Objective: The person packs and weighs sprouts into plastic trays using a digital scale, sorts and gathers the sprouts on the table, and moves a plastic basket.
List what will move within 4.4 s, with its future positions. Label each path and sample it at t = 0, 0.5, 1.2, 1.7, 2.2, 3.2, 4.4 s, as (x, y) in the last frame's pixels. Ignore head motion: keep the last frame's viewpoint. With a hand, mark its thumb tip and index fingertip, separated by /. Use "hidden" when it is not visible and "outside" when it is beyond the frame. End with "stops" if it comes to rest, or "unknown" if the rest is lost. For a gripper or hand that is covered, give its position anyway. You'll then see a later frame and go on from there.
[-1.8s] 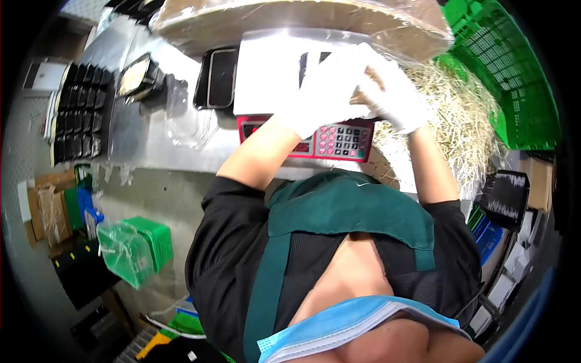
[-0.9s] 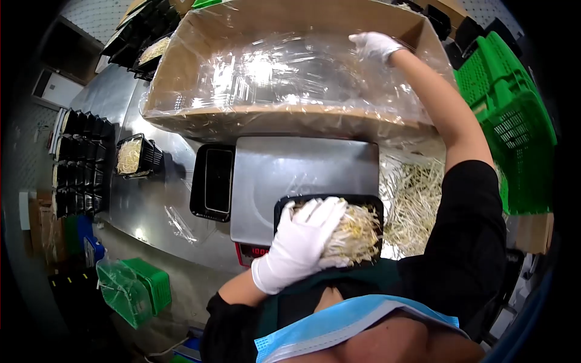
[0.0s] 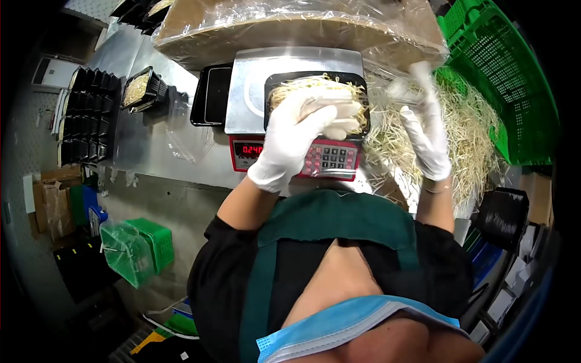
black plastic tray: (317, 106) (317, 105) (303, 105) (233, 98) (123, 90) stops
clear plastic lid: (406, 89) (316, 101) (301, 103) (228, 97) (120, 89) stops
black plastic tray: hidden hidden hidden hidden hidden (440, 143) (320, 77)
pile of bean sprouts: (445, 141) (445, 141) (445, 141) (445, 141) (445, 141) (445, 141) (422, 138)
left hand: (330, 103)/(341, 89) (270, 73)/(266, 63) (275, 117)/(280, 118) (205, 109)/(214, 102) (127, 96)/(131, 90) (452, 148)/(435, 119) (421, 128)/(413, 98)
right hand: (404, 97)/(412, 69) (352, 75)/(353, 78) (331, 82)/(340, 57) (308, 151)/(304, 126) (412, 153)/(420, 135) (470, 192)/(476, 175) (477, 105)/(483, 97)

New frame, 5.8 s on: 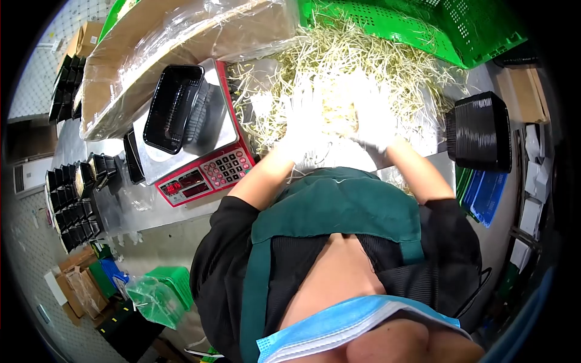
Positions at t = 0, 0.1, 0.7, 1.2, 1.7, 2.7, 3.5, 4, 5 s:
black plastic tray: (176, 109) (176, 109) (176, 109) (176, 109) (176, 109) (255, 97) (197, 137) (194, 125) (190, 130)
pile of bean sprouts: (340, 82) (341, 78) (340, 81) (341, 82) (344, 77) (242, 125) stops
left hand: (339, 120)/(319, 79) (338, 109)/(319, 72) (294, 129)/(272, 100) (304, 114)/(308, 78) (290, 110)/(271, 77) (259, 121)/(225, 88) (214, 154)/(179, 107) (205, 139)/(175, 104) (193, 132)/(174, 105)
right hand: (341, 114)/(353, 70) (342, 102)/(346, 56) (388, 105)/(397, 58) (340, 76)/(348, 36) (313, 99)/(330, 49) (260, 84)/(239, 62) (228, 142)/(200, 105) (230, 58)/(228, 52) (222, 78)/(216, 75)

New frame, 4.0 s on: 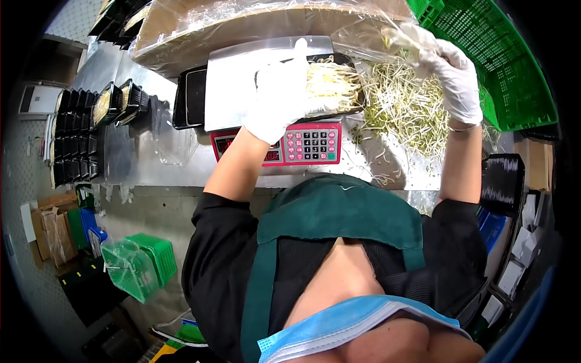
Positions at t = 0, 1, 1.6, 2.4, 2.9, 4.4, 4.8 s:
black plastic tray: (313, 87) (307, 90) (291, 95) (262, 101) (286, 84) (292, 89) (289, 85)
clear plastic lid: hidden hidden hidden hidden outside (291, 85) (287, 83)
left hand: (329, 105)/(302, 57) (316, 93)/(305, 57) (266, 104)/(249, 70) (278, 125)/(263, 71) (308, 104)/(288, 52) (257, 66)/(246, 56) (246, 97)/(256, 96)
right hand: (415, 56)/(412, 50) (387, 63)/(381, 57) (340, 64)/(332, 41) (375, 56)/(380, 60) outside (314, 67)/(320, 40) (314, 65)/(321, 43)

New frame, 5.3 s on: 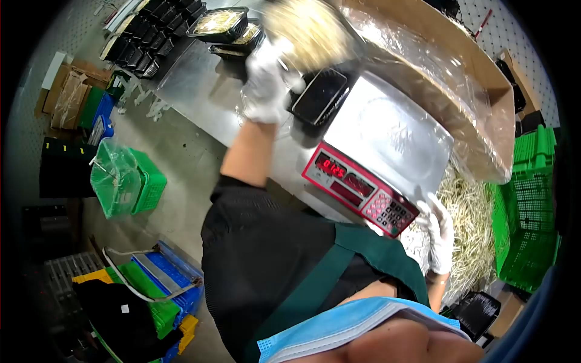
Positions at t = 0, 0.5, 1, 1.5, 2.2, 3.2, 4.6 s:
black plastic tray: (309, 33) (218, 15) stops
clear plastic lid: (308, 30) (216, 9) stops
black plastic tray: hidden hidden hidden (471, 219) (414, 153) stops
stack of black plastic trays: (476, 313) (476, 313) (478, 313) (488, 318) (493, 312) stops
large green plastic basket: (527, 213) (527, 213) (527, 213) (527, 213) (527, 213) (509, 219) (507, 234)
pile of bean sprouts: (468, 227) (468, 227) (468, 227) (468, 227) (468, 227) (468, 227) (460, 240)
left hand: (287, 47)/(299, 50) (234, 29)/(245, 33) (419, 187)/(420, 182) (473, 231)/(471, 217) (448, 233)/(460, 218) (461, 181)/(455, 157) (475, 223)/(475, 191)
right hand: (429, 217)/(432, 198) (464, 256)/(471, 250) (485, 322)/(479, 330) (482, 317)/(499, 318) (494, 312)/(499, 320) (506, 226)/(513, 227) (494, 233)/(492, 223)

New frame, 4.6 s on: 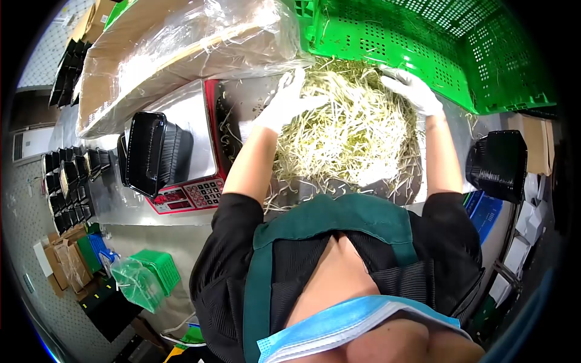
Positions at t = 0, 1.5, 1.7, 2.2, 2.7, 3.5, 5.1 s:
stack of black plastic trays: (497, 164) (499, 164) (490, 160) (474, 165) stops
pile of bean sprouts: (350, 127) (341, 128) (345, 130) (341, 127) (338, 133) (341, 135) (329, 141)
left hand: (326, 101)/(301, 70) (296, 190)/(270, 153) (311, 169)/(282, 131) (322, 153)/(315, 121) (333, 137)/(324, 98) (308, 142)/(303, 117) (300, 193)/(307, 154)
right hand: (379, 82)/(376, 71) (500, 169)/(518, 173) (492, 176)/(505, 168) (384, 144)/(406, 111) (322, 95)/(325, 73) (378, 154)/(378, 118) (327, 161)/(330, 114)

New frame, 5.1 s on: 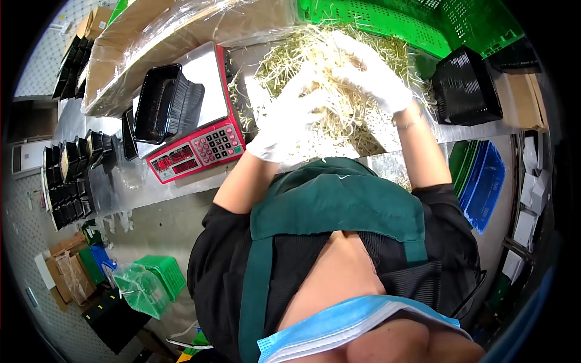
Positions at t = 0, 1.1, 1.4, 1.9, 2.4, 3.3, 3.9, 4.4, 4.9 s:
black plastic tray: (166, 103) (166, 103) (166, 103) (166, 103) (166, 103) (166, 103) (166, 103) (298, 75) (202, 88)
pile of bean sprouts: (331, 82) (333, 79) (337, 79) (333, 72) (327, 84) (337, 76) (330, 79) (352, 79) (352, 79)
left hand: (314, 96)/(315, 74) (312, 113)/(307, 82) (321, 110)/(325, 70) (335, 110)/(341, 95) (302, 154)/(267, 114) (320, 105)/(328, 81) (162, 111)/(125, 135) (249, 89)/(241, 60) (190, 133)/(172, 109)
right hand: (334, 73)/(331, 42) (360, 106)/(357, 76) (479, 72)/(482, 53) (441, 61)/(443, 34) (305, 49)/(306, 32) (390, 72)/(385, 51) (312, 121)/(319, 72) (411, 54)/(408, 24) (479, 90)/(491, 88)

